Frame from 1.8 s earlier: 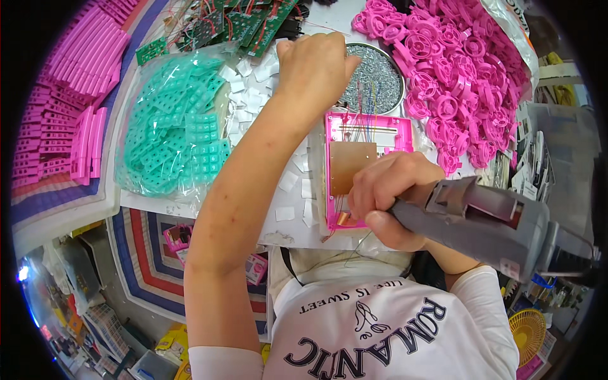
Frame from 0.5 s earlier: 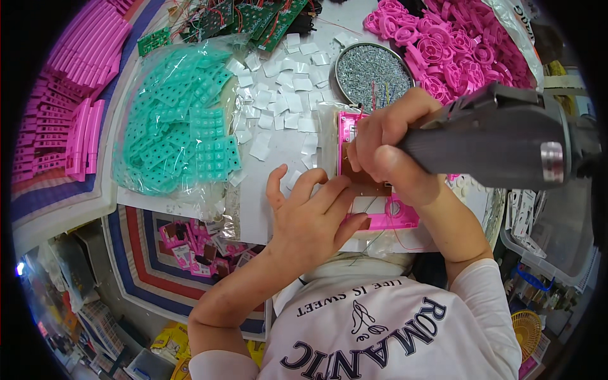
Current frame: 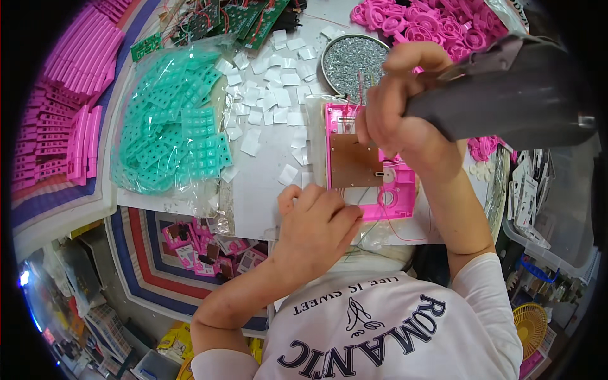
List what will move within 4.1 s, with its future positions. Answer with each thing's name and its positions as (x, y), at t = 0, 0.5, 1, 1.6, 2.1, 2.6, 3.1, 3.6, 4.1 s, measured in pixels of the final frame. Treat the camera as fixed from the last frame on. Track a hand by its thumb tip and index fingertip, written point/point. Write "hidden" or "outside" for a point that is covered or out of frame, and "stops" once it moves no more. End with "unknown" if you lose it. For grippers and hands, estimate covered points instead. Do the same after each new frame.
gray electric screwdriver: (494, 100) (526, 60) stops
left hand: (353, 229)/(353, 213) (344, 202)/(349, 192) (350, 195)/(352, 187) (350, 195)/(354, 191) (348, 193)/(350, 189) stops
right hand: (398, 118)/(388, 60) (357, 187)/(333, 163) (368, 187)/(370, 179) (371, 187)/(373, 185) (368, 187)/(370, 185) (370, 185)/(373, 184) (372, 184)/(373, 182) stops

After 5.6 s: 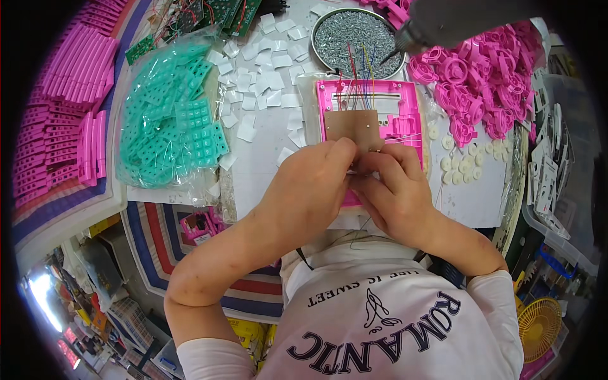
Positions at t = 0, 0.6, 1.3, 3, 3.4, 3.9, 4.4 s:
left hand: (343, 175)/(350, 161) (277, 122)/(245, 99) (329, 135)/(337, 153) (379, 219)/(387, 200) (359, 204)/(371, 194) (375, 223)/(387, 198) (375, 225)/(388, 199)
right hand: (366, 192)/(361, 179) (374, 207)/(358, 186) (364, 223)/(347, 181) (409, 205)/(403, 183) (405, 208)/(405, 198) (407, 203)/(410, 194) (418, 174)/(415, 160)

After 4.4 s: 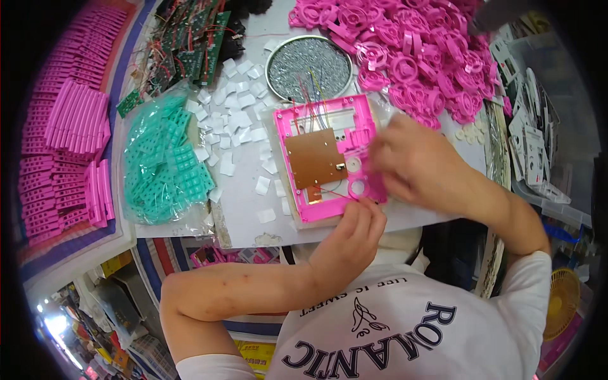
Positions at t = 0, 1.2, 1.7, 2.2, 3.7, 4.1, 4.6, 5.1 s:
left hand: (354, 232)/(362, 206) (293, 100)/(289, 96) (285, 100)/(288, 92) (314, 109)/(320, 100) (341, 152)/(343, 145) (332, 130)/(329, 125) (335, 130)/(327, 126) (335, 121)/(332, 121)
right hand: (381, 178)/(377, 165) (323, 120)/(335, 117) (321, 133)/(326, 126) (349, 108)/(332, 88) (359, 164)/(369, 157) (359, 161)/(369, 154) (355, 139)/(354, 132) (360, 160)/(350, 143)

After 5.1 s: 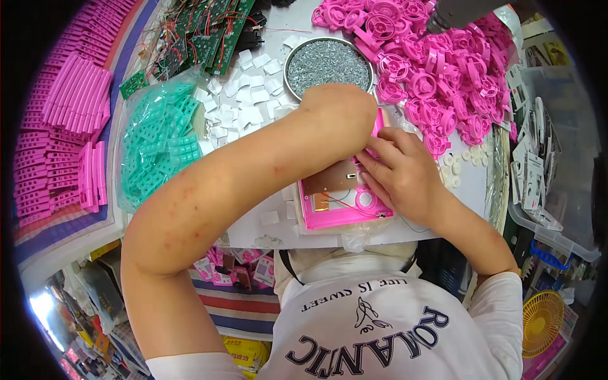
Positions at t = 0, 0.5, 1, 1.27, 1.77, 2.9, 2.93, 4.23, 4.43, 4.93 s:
black plastic housing piece: hidden hidden hidden hidden hidden hidden hidden outside (343, 30) (341, 154)
left hand: (347, 129)/(344, 129) (345, 126)/(344, 121) (318, 115)/(302, 110) (327, 133)/(328, 112) (329, 142)/(324, 104) (321, 151)/(321, 148) (319, 151)/(318, 148) (335, 151)/(339, 144) (309, 141)/(306, 135) (317, 151)/(318, 144)
right hand: (369, 171)/(362, 153) (360, 173)/(356, 140) (369, 173)/(360, 151) (347, 140)/(344, 122) (338, 138)/(342, 136) (461, 138)/(459, 118) (471, 130)/(469, 113) outside (359, 5)/(362, 0) (367, 179)/(368, 129)

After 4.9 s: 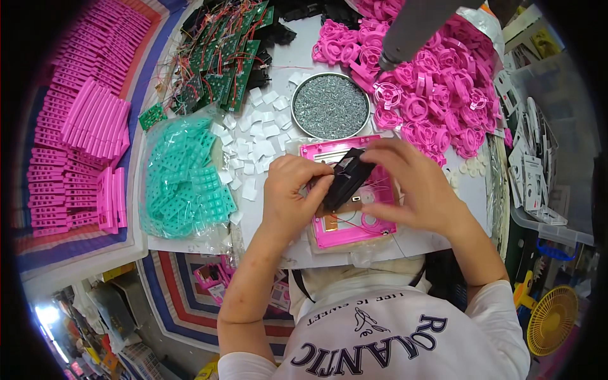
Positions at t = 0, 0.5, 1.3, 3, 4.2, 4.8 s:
gray electric screwdriver: (418, 24) (418, 24) (418, 24) (521, 83) (492, 162) (476, 172)
black plastic housing piece: (347, 179) (353, 192) (355, 199) (352, 193) (358, 189) (354, 194)
left hand: (325, 177)/(326, 171) (330, 184)/(333, 175) (327, 192)/(333, 180) (334, 99)/(324, 98) (353, 204)/(342, 182) (346, 212)/(334, 183)
right hand: (369, 199)/(367, 155) (374, 195)/(353, 164) (373, 203)/(348, 176) (539, 77)/(546, 49) (424, 196)/(406, 133) (354, 210)/(365, 162)

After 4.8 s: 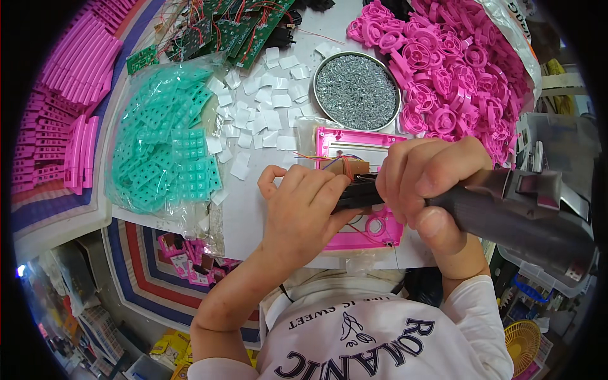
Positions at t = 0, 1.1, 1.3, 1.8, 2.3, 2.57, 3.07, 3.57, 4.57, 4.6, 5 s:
gray electric screwdriver: (503, 211) (542, 72) (542, 72) (542, 72) (542, 72) (515, 129) (539, 131) (542, 204) (511, 77) stops
pink toy casing with circuit board: (359, 190) (360, 191) (360, 192) (359, 192) (360, 191) (360, 191) (360, 191) (360, 191) (364, 191) (366, 190) (202, 293)
black plastic housing piece: (359, 193) (359, 159) (366, 146) (360, 147) (362, 145) (370, 147) (370, 147) (370, 147) (382, 154) (379, 162) (194, 287)
left hand: (350, 213)/(348, 179) (350, 199)/(321, 157) (343, 191)/(325, 158) (349, 193)/(343, 150) (339, 93)/(336, 87) (346, 82)/(340, 79) (377, 143)/(368, 141) (381, 201)/(389, 191) (361, 174)/(379, 131) (356, 184)/(375, 136) (207, 314)/(192, 272)
right hand: (418, 244)/(433, 183) (385, 176)/(382, 147) (383, 140)/(386, 144) (383, 165)/(381, 141) (390, 154)/(382, 126) (509, 139)/(456, 57) (513, 132)/(496, 76) (545, 231)/(528, 162) (461, 91)/(434, 48) (475, 74)/(454, 42) (452, 123)/(455, 107)

